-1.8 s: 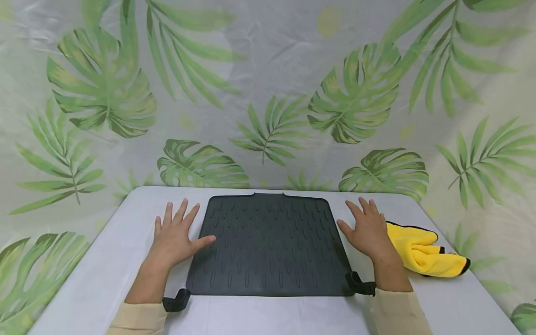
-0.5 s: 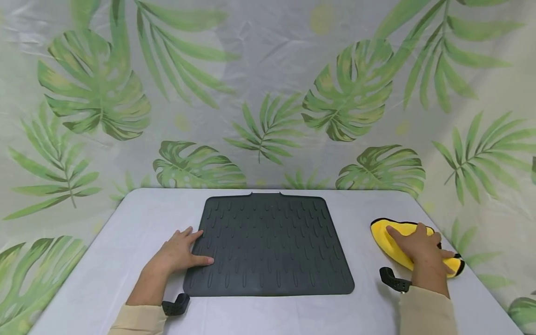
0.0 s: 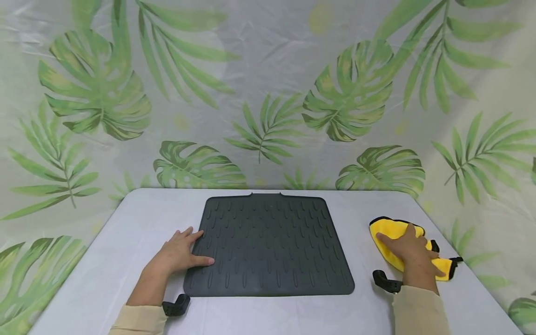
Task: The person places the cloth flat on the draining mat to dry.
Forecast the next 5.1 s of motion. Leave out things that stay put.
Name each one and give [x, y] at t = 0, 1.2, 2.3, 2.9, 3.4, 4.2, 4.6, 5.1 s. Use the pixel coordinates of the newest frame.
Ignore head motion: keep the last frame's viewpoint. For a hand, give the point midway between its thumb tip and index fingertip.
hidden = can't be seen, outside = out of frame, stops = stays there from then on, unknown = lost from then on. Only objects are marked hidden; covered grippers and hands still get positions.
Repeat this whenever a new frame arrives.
yellow cloth with black trim: [409, 247] [395, 244] [383, 219] [373, 215] [359, 211] [355, 211] [354, 211] [345, 210]
right hand: [396, 226] [393, 234] [384, 210] [373, 206] [360, 204] [356, 203] [355, 203] [346, 203]

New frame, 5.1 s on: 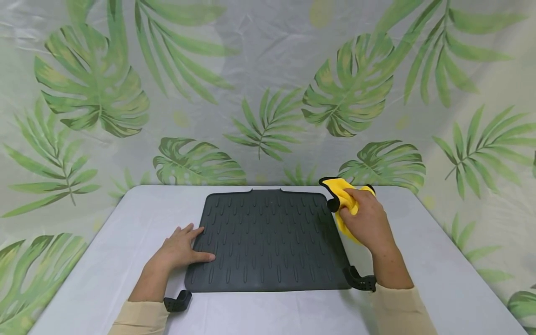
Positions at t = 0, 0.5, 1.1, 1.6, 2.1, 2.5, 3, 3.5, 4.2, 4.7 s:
yellow cloth with black trim: [345, 206] [337, 204] [326, 206] [316, 208] [309, 211] [304, 212] [295, 215] [288, 217] [280, 222] [278, 224]
right hand: [346, 199] [338, 199] [327, 200] [317, 205] [308, 208] [304, 209] [295, 215] [288, 220] [280, 225] [278, 227]

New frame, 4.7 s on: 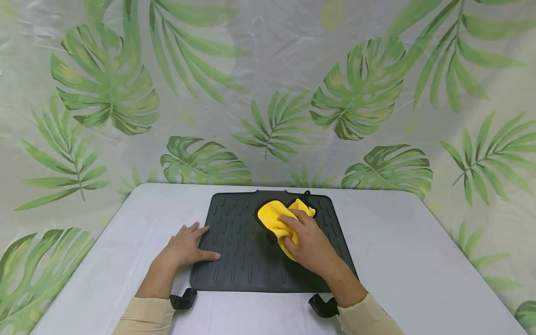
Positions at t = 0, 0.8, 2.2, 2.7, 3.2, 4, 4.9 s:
yellow cloth with black trim: [284, 225] [281, 234] [284, 245] stops
right hand: [284, 228] [281, 236] [293, 226] [308, 219] [323, 227] [318, 234] [313, 241]

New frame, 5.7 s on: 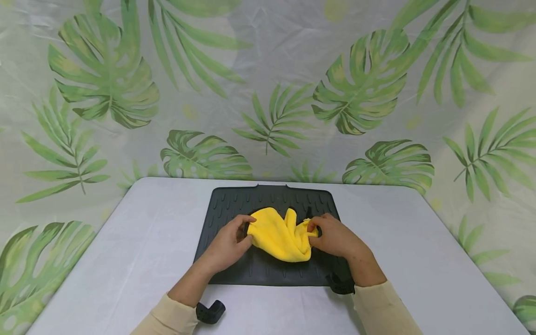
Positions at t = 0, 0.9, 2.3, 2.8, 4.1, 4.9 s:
left hand: [258, 228] [256, 222] [250, 222] [259, 239] [269, 236] [260, 239]
right hand: [313, 236] [311, 220] [316, 227] [300, 230] [304, 241] [315, 240]

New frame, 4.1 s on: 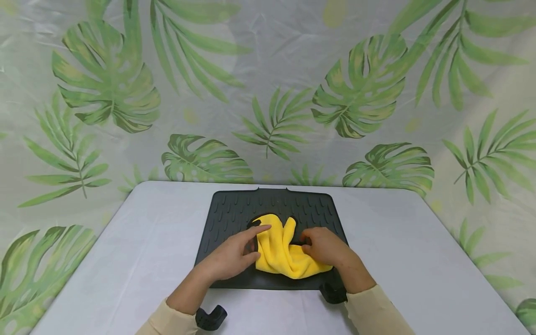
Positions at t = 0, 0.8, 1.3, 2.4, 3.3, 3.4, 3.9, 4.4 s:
yellow cloth with black trim: [285, 248] [284, 247] [281, 245] [278, 247] [280, 246] [280, 246] [277, 247] [273, 250]
left hand: [269, 239] [260, 242] [253, 236] [253, 245] [255, 234] [254, 234] [249, 241] [242, 242]
right hand: [304, 244] [315, 242] [319, 242] [318, 244] [315, 246] [315, 246] [316, 247] [320, 248]

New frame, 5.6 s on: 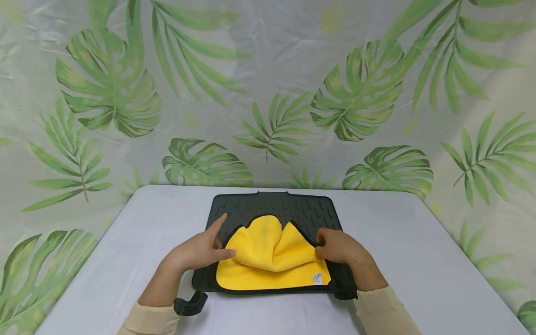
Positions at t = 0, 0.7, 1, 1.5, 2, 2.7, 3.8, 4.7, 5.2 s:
left hand: [236, 234] [249, 232] [250, 231] [245, 226] [234, 220] [226, 219] [235, 228] [232, 220] [238, 213]
right hand: [319, 246] [302, 229] [300, 233] [301, 232] [309, 230] [317, 230] [315, 226] [317, 223] [308, 225]

